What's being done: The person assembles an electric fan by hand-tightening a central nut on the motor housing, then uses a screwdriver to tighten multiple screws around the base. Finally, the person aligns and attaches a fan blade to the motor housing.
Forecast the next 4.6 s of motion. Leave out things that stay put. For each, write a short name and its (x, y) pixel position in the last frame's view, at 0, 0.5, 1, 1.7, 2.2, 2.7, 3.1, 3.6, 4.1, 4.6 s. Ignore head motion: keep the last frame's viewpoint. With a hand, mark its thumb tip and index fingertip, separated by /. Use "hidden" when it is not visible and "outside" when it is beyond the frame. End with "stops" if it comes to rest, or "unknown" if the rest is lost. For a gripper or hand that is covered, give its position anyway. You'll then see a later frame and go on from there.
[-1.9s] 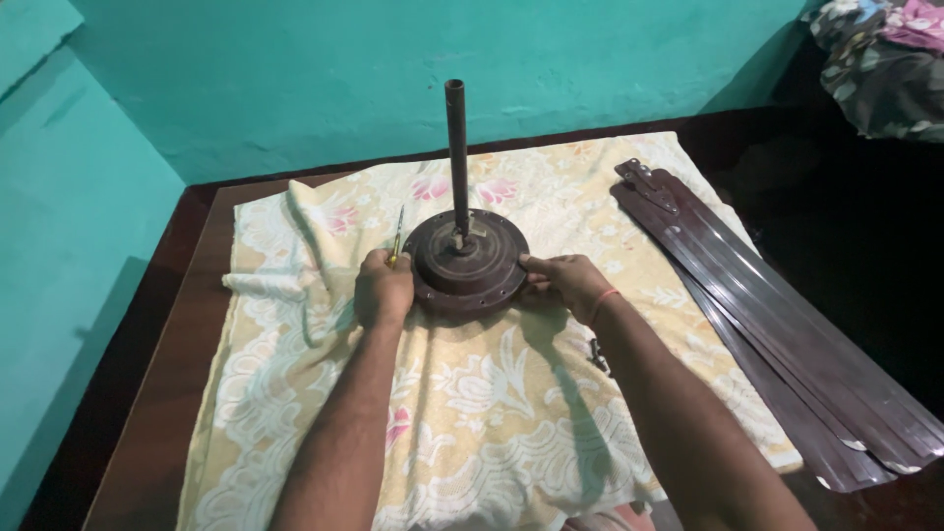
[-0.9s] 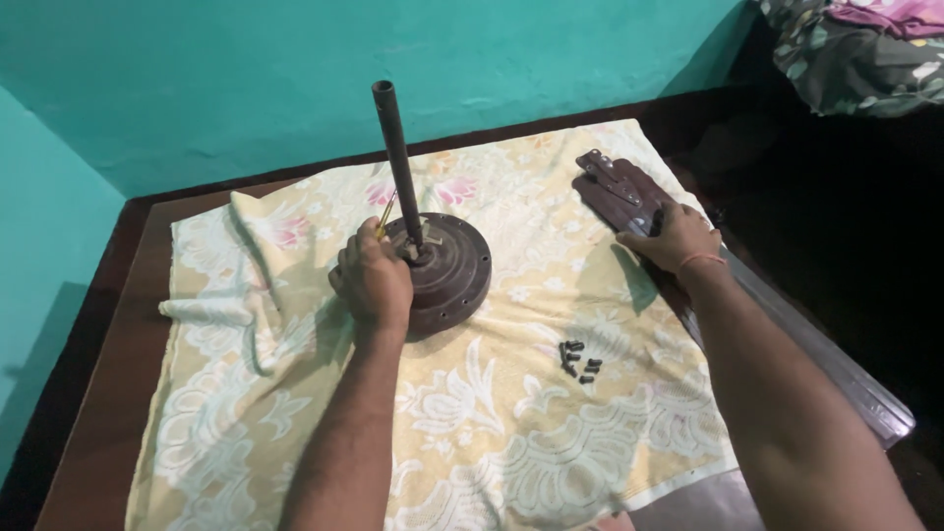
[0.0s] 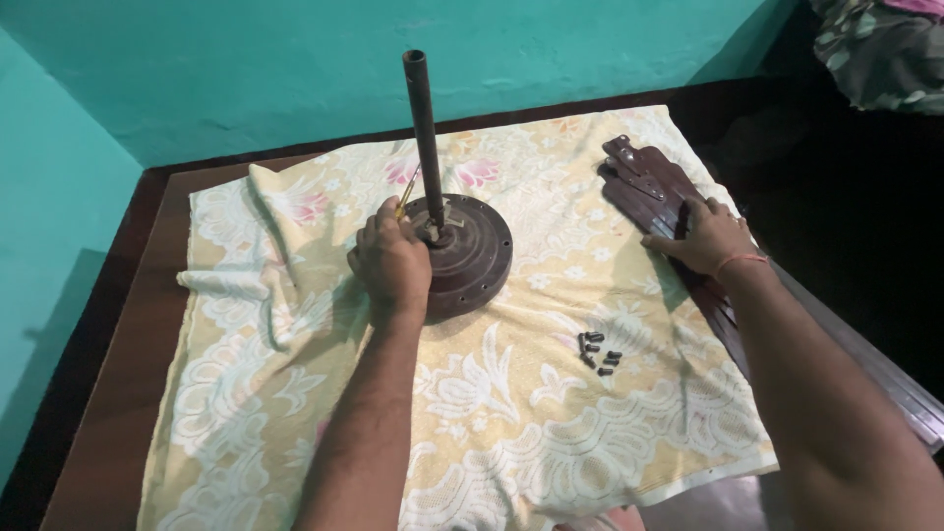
yellow-handled screwdriver: (401, 207) (401, 206) (401, 205) (402, 202) (404, 197) (404, 196) (404, 196) (356, 209) (310, 93) (472, 164)
small dark screw: hidden hidden (577, 341) (536, 266) (505, 231) (503, 240) stops
left hand: (405, 224)/(394, 201) (405, 225)/(396, 202) (402, 226)/(393, 201) (404, 224)/(393, 200) (405, 224)/(394, 200) (404, 221)/(394, 199) (404, 223)/(394, 199) (361, 222)/(341, 210) (293, 127)/(237, 80) (484, 150)/(452, 62)
right hand: (641, 246)/(684, 200) (600, 321)/(593, 315) (584, 340)/(572, 336) (549, 266)/(541, 256) (511, 239)/(505, 229) (511, 245)/(506, 235) (518, 243)/(508, 229) (521, 243)/(514, 231) (511, 252)/(511, 229) (515, 250)/(509, 230)

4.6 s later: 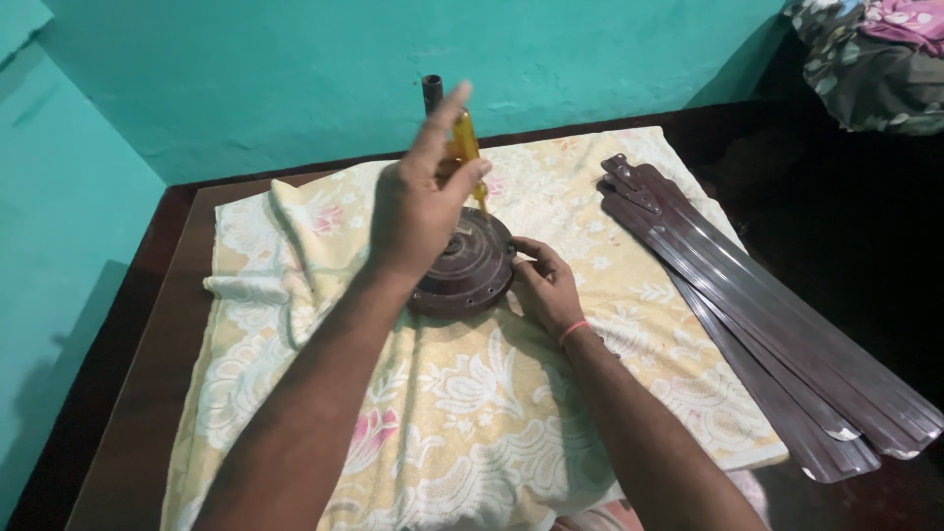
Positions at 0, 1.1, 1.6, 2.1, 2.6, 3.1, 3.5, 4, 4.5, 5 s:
yellow-handled screwdriver: (476, 177) (496, 191) (502, 189) (509, 179) (508, 174) (513, 173) (512, 173) (513, 171) stops
left hand: (487, 165)/(459, 88) (503, 171)/(481, 116) (516, 181)/(497, 124) (525, 182)/(511, 122) (522, 173)/(509, 114) (520, 165)/(513, 110) stops

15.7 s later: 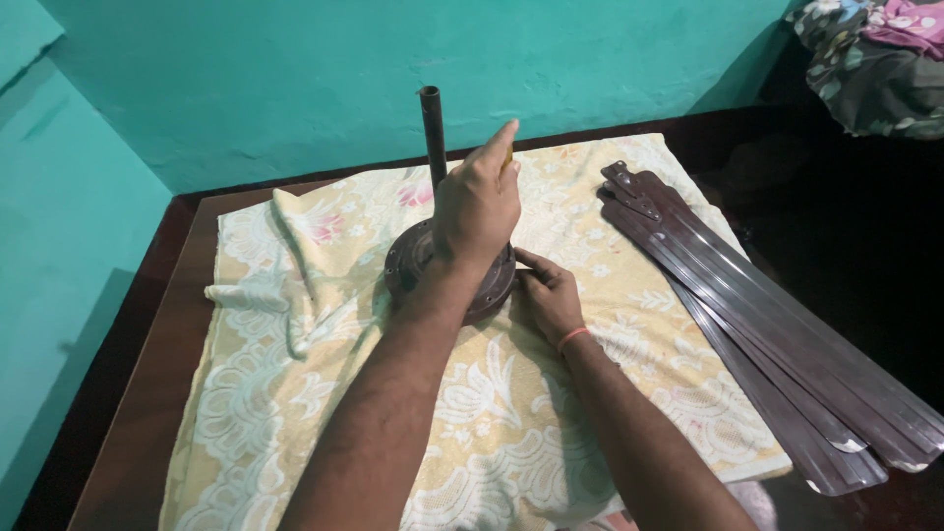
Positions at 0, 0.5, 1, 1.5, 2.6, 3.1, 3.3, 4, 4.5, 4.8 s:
yellow-handled screwdriver: (509, 173) (525, 172) (512, 174) (505, 173) (513, 175) (461, 157) (407, 145) (430, 188) (425, 204) (420, 253)
left hand: (514, 165)/(510, 119) (532, 173)/(527, 119) (524, 172)/(524, 120) (515, 169)/(514, 116) (527, 171)/(524, 106) (469, 152)/(440, 91) (418, 143)/(390, 87) (450, 186)/(435, 189) (465, 203)/(437, 208) (455, 259)/(424, 269)
right hand: (525, 278)/(512, 252) (525, 275)/(512, 255) (524, 278)/(512, 254) (527, 279)/(512, 252) (526, 277)/(513, 253) (525, 272)/(515, 252) (525, 262)/(514, 253) (528, 257)/(521, 258) (515, 263)/(518, 256) (517, 268)/(517, 255)

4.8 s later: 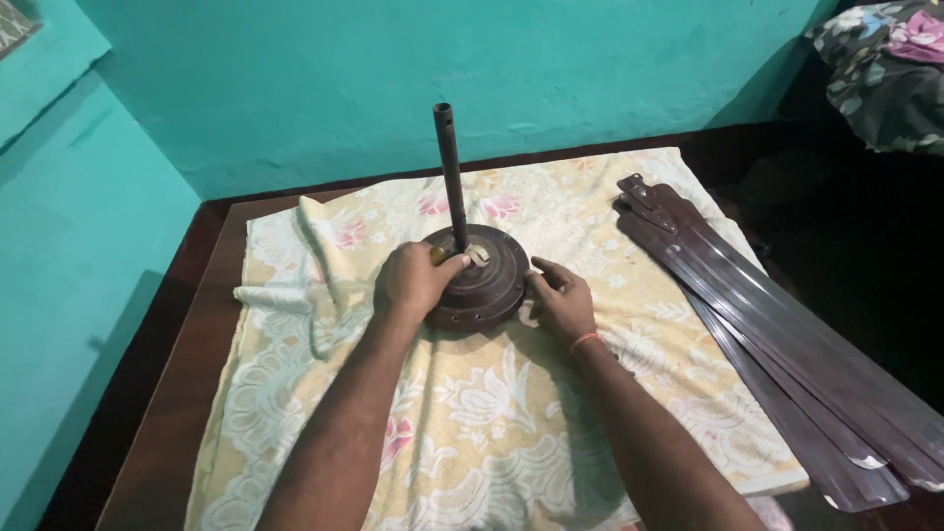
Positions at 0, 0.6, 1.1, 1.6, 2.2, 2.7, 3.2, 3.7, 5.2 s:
yellow-handled screwdriver: (437, 257) (424, 265) (421, 264) (424, 261) (403, 300) (384, 336) (388, 334) stops
small dark screw: hidden hidden hidden hidden hidden hidden hidden (584, 351) (517, 255)
left hand: (470, 263)/(440, 272) (453, 276)/(429, 268) (434, 263)/(422, 261) (430, 261)/(425, 252) (439, 268)/(436, 256) stops
right hand: (530, 273)/(531, 260) (535, 268)/(528, 267) (530, 273)/(529, 259) (526, 277)/(528, 261) (535, 277)/(525, 273) (602, 329)/(596, 325) (603, 380)/(591, 367) (594, 365)/(582, 353) (519, 257)/(522, 251)

